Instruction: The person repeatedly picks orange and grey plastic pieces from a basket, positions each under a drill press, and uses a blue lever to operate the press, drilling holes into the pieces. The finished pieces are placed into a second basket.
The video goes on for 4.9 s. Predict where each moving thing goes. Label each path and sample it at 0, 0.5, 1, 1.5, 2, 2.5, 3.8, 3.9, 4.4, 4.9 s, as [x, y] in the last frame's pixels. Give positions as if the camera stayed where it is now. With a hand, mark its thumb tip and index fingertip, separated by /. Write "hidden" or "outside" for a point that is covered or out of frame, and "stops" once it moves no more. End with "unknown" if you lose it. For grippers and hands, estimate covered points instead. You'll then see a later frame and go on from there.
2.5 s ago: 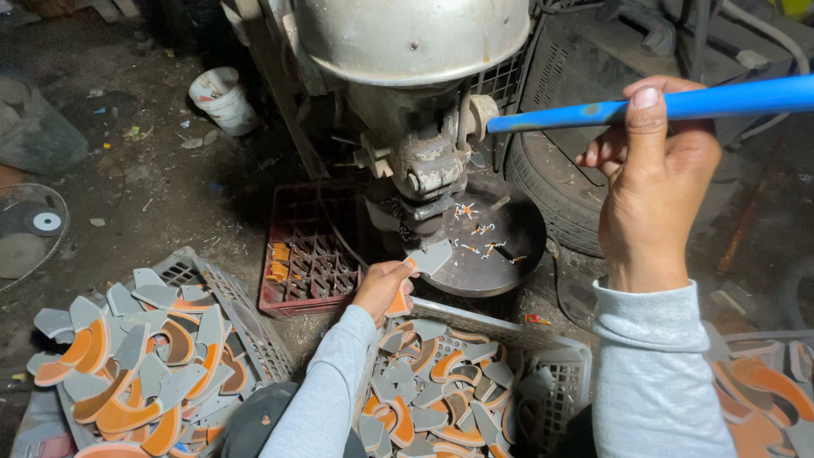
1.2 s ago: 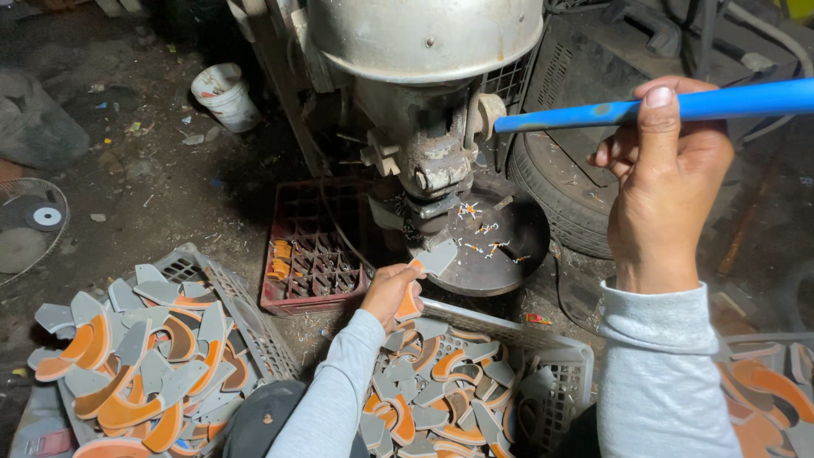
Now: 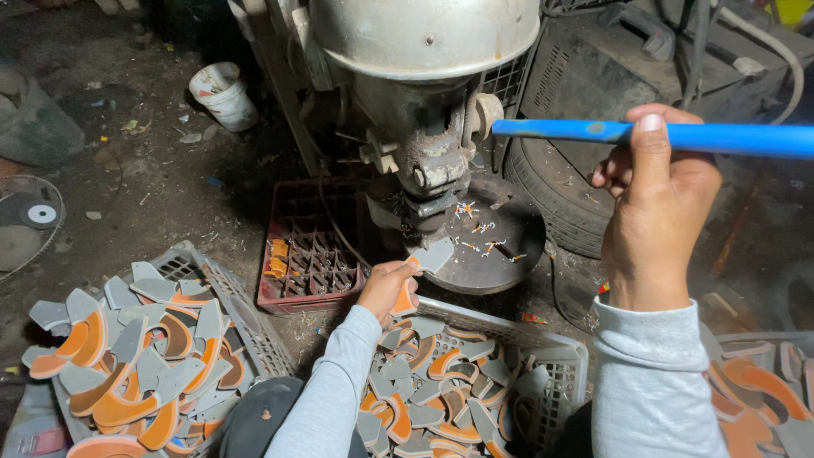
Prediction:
blue drill press lever: [659, 135] [652, 135] [631, 202] [536, 223] [698, 100] [672, 97] [607, 215] [577, 225] [612, 207] [695, 128]
curved orange and grey plastic piece: [418, 270] [418, 270] [419, 271] [420, 272] [421, 268] [415, 264] [416, 268] [417, 266] [419, 259] [409, 324]
left hand: [413, 266]/[420, 275] [413, 266]/[418, 276] [412, 267]/[419, 277] [412, 267]/[416, 278] [410, 263]/[418, 274] [410, 260]/[418, 270] [412, 259]/[421, 266] [413, 260]/[421, 265] [409, 258]/[415, 270] [397, 323]/[400, 322]
right hand: [654, 117]/[639, 120] [649, 114]/[631, 125] [634, 188]/[626, 185] [560, 243]/[554, 230] [663, 79]/[645, 96] [651, 85]/[639, 96] [620, 210]/[612, 205] [601, 231]/[594, 222] [626, 205]/[615, 200] [655, 110]/[651, 121]

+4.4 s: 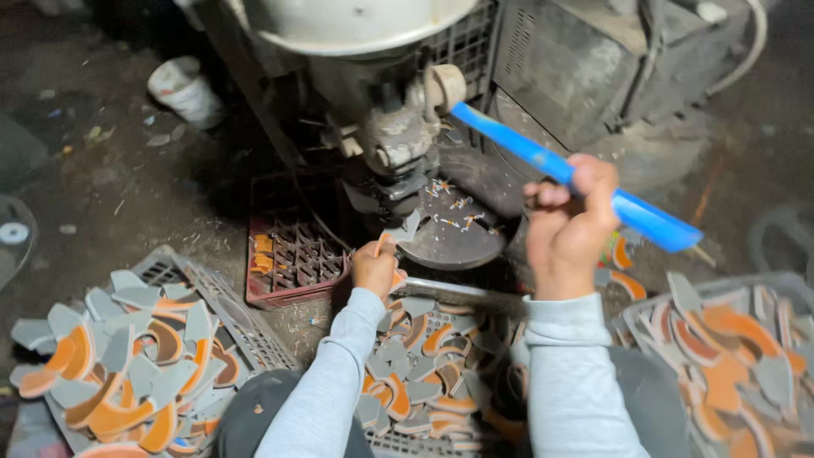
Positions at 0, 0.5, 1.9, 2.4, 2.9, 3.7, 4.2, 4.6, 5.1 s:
blue drill press lever: [575, 177] [641, 90] [613, 158] [651, 54] [616, 29] [597, 84] [612, 145] [561, 190] [517, 195]
curved orange and grey plastic piece: [397, 246] [387, 309] [95, 346] stops
curved orange and grey plastic piece: hidden hidden hidden [400, 293] [379, 271] [377, 270] [379, 272] [379, 269] [382, 266]
left hand: [391, 245]/[398, 257] [380, 310]/[384, 309] [432, 369]/[419, 340] [399, 281]/[405, 284] [377, 263]/[385, 261] [376, 261]/[384, 259] [375, 263]/[383, 263] [376, 258]/[384, 274] [378, 256]/[384, 272]
right hand: [588, 173]/[578, 170] [601, 74]/[599, 87] [598, 146]/[596, 141] [604, 45]/[598, 57] [588, 14]/[585, 31] [591, 71]/[590, 79] [598, 133]/[594, 132] [577, 196]/[572, 182] [539, 216]/[538, 199]

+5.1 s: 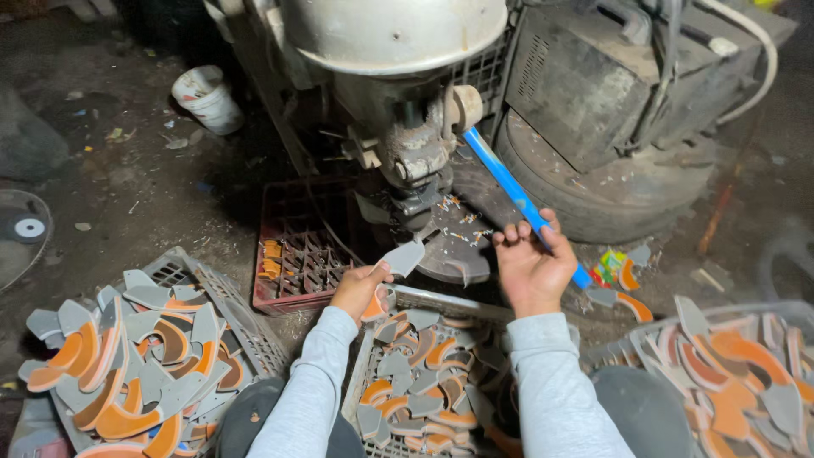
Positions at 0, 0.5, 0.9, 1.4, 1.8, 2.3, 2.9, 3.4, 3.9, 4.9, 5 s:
blue drill press lever: [527, 207] [657, 49] [640, 99] [627, 107] [624, 112] [590, 198] [566, 201] [630, 60] [630, 75] [624, 136] [625, 159]
curved orange and grey plastic piece: [389, 274] [396, 271] [401, 264] stops
left hand: [386, 263]/[391, 279] [390, 266]/[400, 267] [396, 260]/[403, 264] [396, 259]/[403, 265] [397, 259]/[402, 264] [399, 252]/[406, 269] [399, 248]/[405, 265] stops
right hand: [549, 228]/[547, 212] [609, 39]/[600, 51] [615, 89]/[608, 92] [612, 102]/[607, 100] [614, 105]/[608, 104] [601, 200]/[595, 187] [590, 200]/[575, 189] [595, 66]/[605, 48] [596, 82]/[603, 69] [596, 138]/[601, 129] [597, 158]/[602, 146]

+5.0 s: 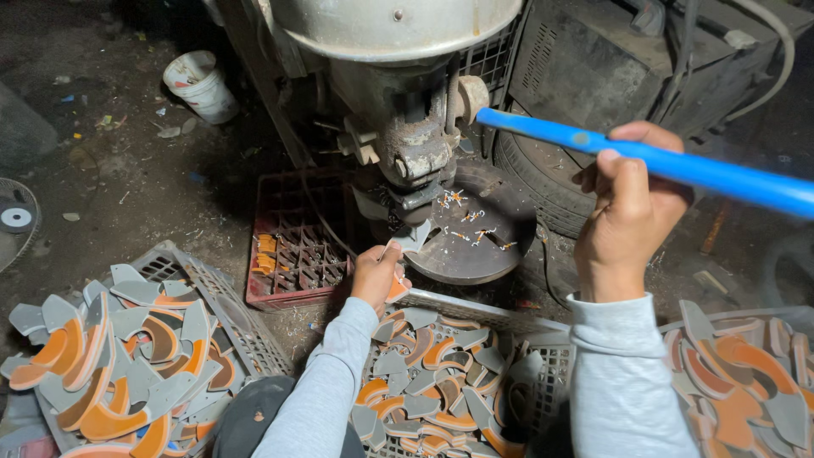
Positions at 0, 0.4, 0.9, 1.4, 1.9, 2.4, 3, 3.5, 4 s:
blue drill press lever: [646, 158] [552, 212] [656, 167] [667, 102] [681, 152] [676, 148] [674, 153] [714, 73] [665, 47]
curved orange and grey plastic piece: [403, 254] [405, 255] [409, 253] [364, 320] hidden hidden hidden hidden hidden
curved orange and grey plastic piece: hidden hidden hidden hidden hidden hidden [465, 361] [397, 293] [390, 275]
left hand: [396, 244]/[404, 255] [400, 243]/[407, 254] [402, 246]/[406, 255] [357, 326]/[354, 329] [328, 320]/[337, 305] [465, 343]/[464, 332] [457, 369]/[451, 335] [397, 284]/[407, 284] [387, 266]/[398, 270]
right hand: [616, 155]/[621, 143] [588, 225]/[565, 212] [650, 170]/[635, 160] [641, 83]/[648, 90] [649, 133]/[654, 135] [646, 136]/[650, 133] [645, 131]/[649, 128] [652, 66]/[648, 73] [644, 32]/[639, 48]

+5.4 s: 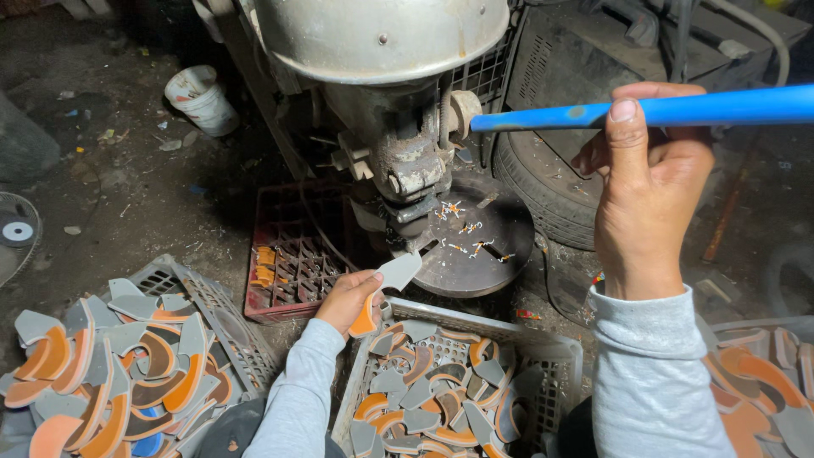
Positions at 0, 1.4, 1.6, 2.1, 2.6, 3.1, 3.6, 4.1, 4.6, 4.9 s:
blue drill press lever: [646, 113] [552, 218] [659, 141] [666, 73] [646, 100] [642, 123] [642, 135] [542, 224] [632, 183] [615, 38]
curved orange and grey plastic piece: [383, 286] [385, 281] [386, 280] [397, 273] [398, 273] [400, 273] [399, 272] [399, 273] [400, 272] [397, 266]
left hand: [381, 274]/[393, 278] [381, 273]/[387, 289] [381, 271]/[393, 284] [391, 267]/[399, 274] [392, 265]/[403, 277] [392, 268]/[403, 279] [391, 267]/[403, 277] [397, 266]/[402, 281] [397, 264]/[405, 279] [393, 257]/[399, 274]
right hand: [622, 105]/[625, 108] [572, 232]/[571, 219] [635, 136]/[632, 137] [623, 66]/[622, 76] [618, 90]/[619, 98] [619, 110]/[620, 120] [625, 126]/[622, 134] [564, 242]/[564, 231] [624, 183]/[617, 176] [616, 3]/[616, 26]

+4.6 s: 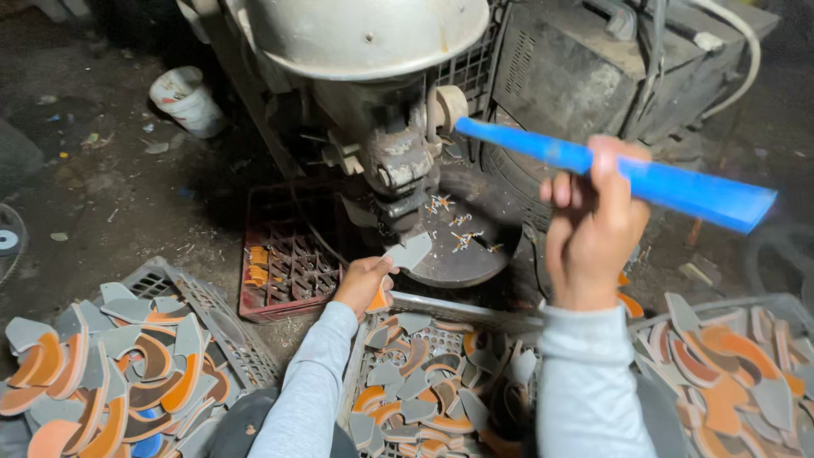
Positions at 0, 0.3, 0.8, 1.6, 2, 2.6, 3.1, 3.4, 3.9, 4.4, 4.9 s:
blue drill press lever: [613, 168] [594, 29] [593, 36] [614, 74] [611, 91] [615, 129] [531, 209] [521, 214] [637, 36] [609, 182] [612, 179]
curved orange and grey plastic piece: [393, 265] [390, 259] [388, 255] [390, 254] [391, 255] [392, 255] [393, 258] [390, 260] [394, 300] [196, 328] outside
left hand: [390, 257]/[398, 271] [386, 251]/[392, 267] [383, 249]/[391, 264] [384, 247]/[391, 262] [384, 247]/[391, 263] [385, 246]/[391, 263] [386, 247]/[391, 264] [385, 249]/[389, 262] [387, 297]/[387, 303] [195, 347]/[184, 336] [403, 359]/[408, 339]
right hand: [606, 167]/[599, 161] outside/[594, 17] [592, 7]/[594, 23] [607, 59]/[604, 67] [603, 79]/[603, 86] [605, 125]/[605, 130] [554, 224]/[551, 214] [551, 222]/[545, 214] [607, 28]/[603, 38] [611, 169]/[606, 162] [610, 169]/[605, 162]

